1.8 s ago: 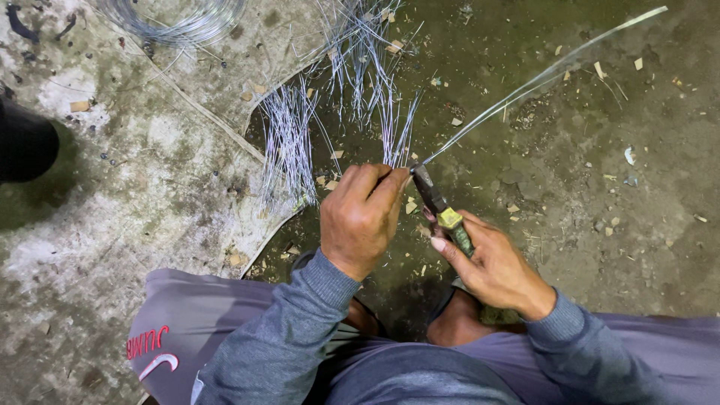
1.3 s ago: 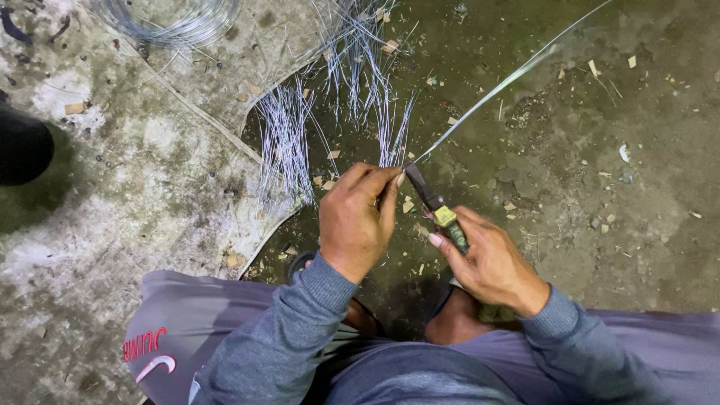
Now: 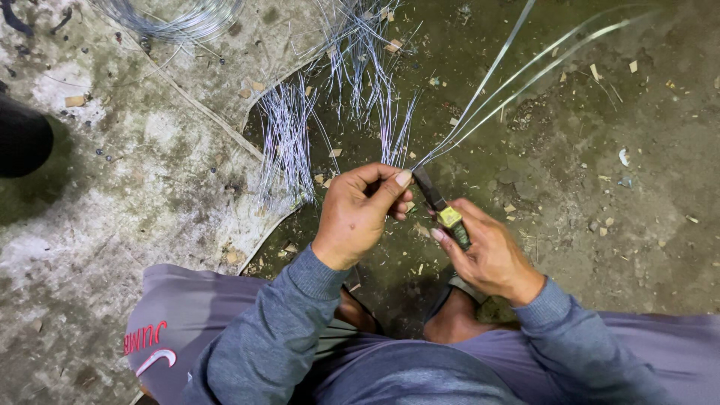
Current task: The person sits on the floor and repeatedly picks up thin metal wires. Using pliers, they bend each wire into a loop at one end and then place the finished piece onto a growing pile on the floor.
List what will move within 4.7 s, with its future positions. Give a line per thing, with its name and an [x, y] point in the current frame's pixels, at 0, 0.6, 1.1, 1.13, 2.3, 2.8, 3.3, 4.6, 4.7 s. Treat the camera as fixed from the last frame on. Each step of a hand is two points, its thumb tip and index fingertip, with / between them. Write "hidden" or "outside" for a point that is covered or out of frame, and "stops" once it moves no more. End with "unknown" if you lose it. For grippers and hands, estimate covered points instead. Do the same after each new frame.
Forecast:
bunch of thin metal wires: [489, 97] [493, 98] [507, 101] [507, 101] [520, 91] [471, 85] [461, 98] [404, 103] [397, 102]
yellow and pink handled pliers: [443, 215] [442, 215] [446, 216] [446, 216] [449, 210] [447, 199] [477, 179] [475, 190] [480, 191]
left hand: [404, 179]/[411, 183] [403, 177]/[411, 186] [404, 181]/[414, 190] [405, 181]/[414, 190] [409, 189]/[411, 172] [404, 176]/[413, 171] [428, 204]/[435, 195] [395, 196]/[394, 195] [392, 195]/[391, 192]
right hand: [437, 235]/[436, 217] [435, 237]/[439, 224] [435, 234]/[438, 209] [435, 234]/[438, 210] [440, 226]/[444, 208] [439, 220]/[434, 213] [443, 219]/[464, 227] [469, 203]/[485, 201] [470, 207]/[489, 201]

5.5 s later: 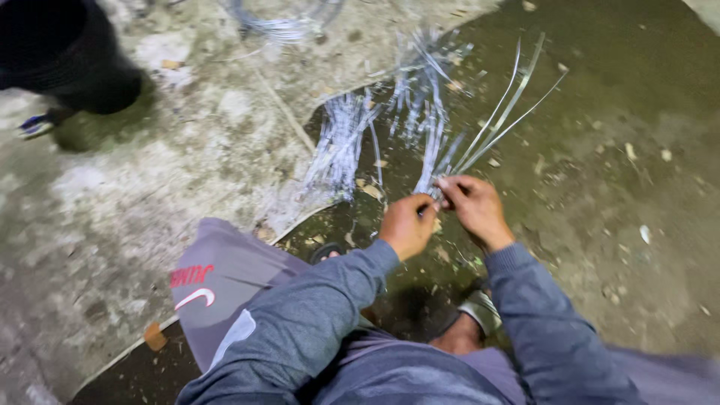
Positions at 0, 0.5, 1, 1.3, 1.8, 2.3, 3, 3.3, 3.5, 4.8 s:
bunch of thin metal wires: [493, 126] [496, 152] [515, 189] [505, 163] [461, 164] hidden hidden hidden hidden hidden
yellow and pink handled pliers: [532, 229] [552, 226] stops
left hand: [437, 206]/[435, 207] [438, 221]/[434, 222] [448, 233]/[447, 230] [440, 230]/[438, 224] [374, 293]/[347, 240] outside/[200, 366] [183, 397]/[216, 372] [207, 243]/[194, 242] [204, 208]/[186, 199] unknown
right hand: [446, 184]/[439, 184] [462, 191]/[453, 192] [480, 201]/[472, 199] [459, 193]/[451, 196] [426, 184]/[424, 192] [458, 93]/[458, 100] [409, 144]/[414, 134] [421, 164]/[422, 155] [453, 175]/[455, 166] [477, 230]/[479, 220]

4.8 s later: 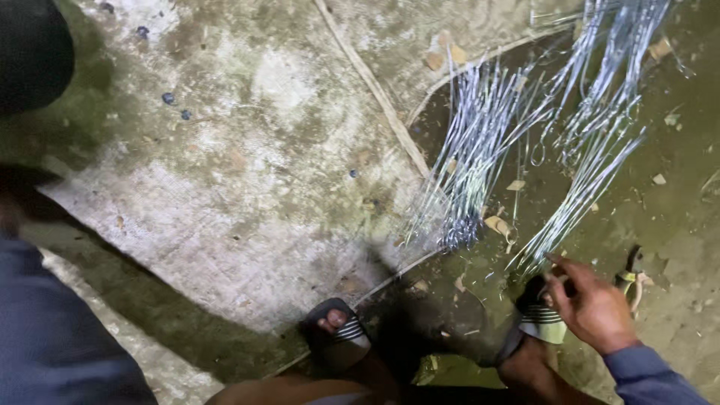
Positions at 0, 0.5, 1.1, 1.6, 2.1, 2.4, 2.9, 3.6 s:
blue and white handled pliers: hidden [338, 295] [641, 402] [604, 257] [592, 238] [623, 243] stops
right hand: [553, 283]/[557, 260] [490, 310]/[488, 277] [494, 267]/[472, 261] [537, 223]/[536, 221] [543, 210]/[546, 209] [545, 222]/[550, 222] [468, 242]/[465, 249] [542, 269]/[536, 273]

